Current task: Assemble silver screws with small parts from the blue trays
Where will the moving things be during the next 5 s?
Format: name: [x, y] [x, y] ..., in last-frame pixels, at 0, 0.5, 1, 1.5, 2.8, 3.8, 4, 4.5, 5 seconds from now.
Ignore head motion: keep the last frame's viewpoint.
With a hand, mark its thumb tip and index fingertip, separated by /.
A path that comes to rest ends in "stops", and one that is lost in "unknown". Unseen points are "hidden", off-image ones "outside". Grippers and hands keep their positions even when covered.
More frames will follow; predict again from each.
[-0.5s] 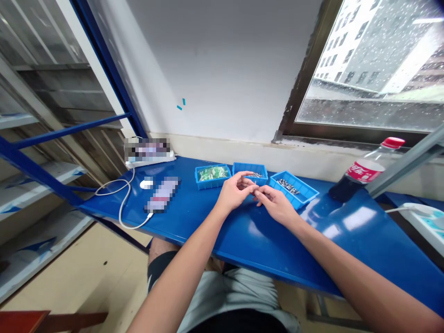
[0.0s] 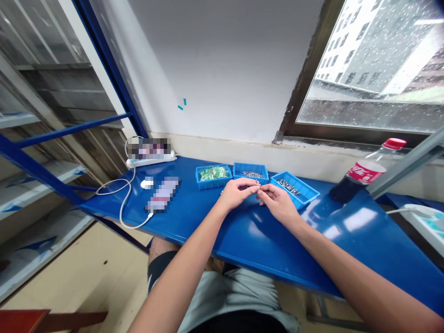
left hand: [260, 189]/[259, 188] [259, 190]/[252, 188] [259, 188]/[262, 186] [245, 177]/[246, 174] [259, 190]/[257, 188] [256, 193]/[261, 181] [260, 191]/[260, 189] [254, 194]/[259, 191] [256, 191]/[260, 187]
right hand: [258, 192]/[257, 192] [256, 193]/[254, 193] [258, 192]/[256, 192] [261, 182]/[259, 187] [262, 192]/[253, 184] [261, 196]/[255, 188] [262, 194]/[259, 191] stops

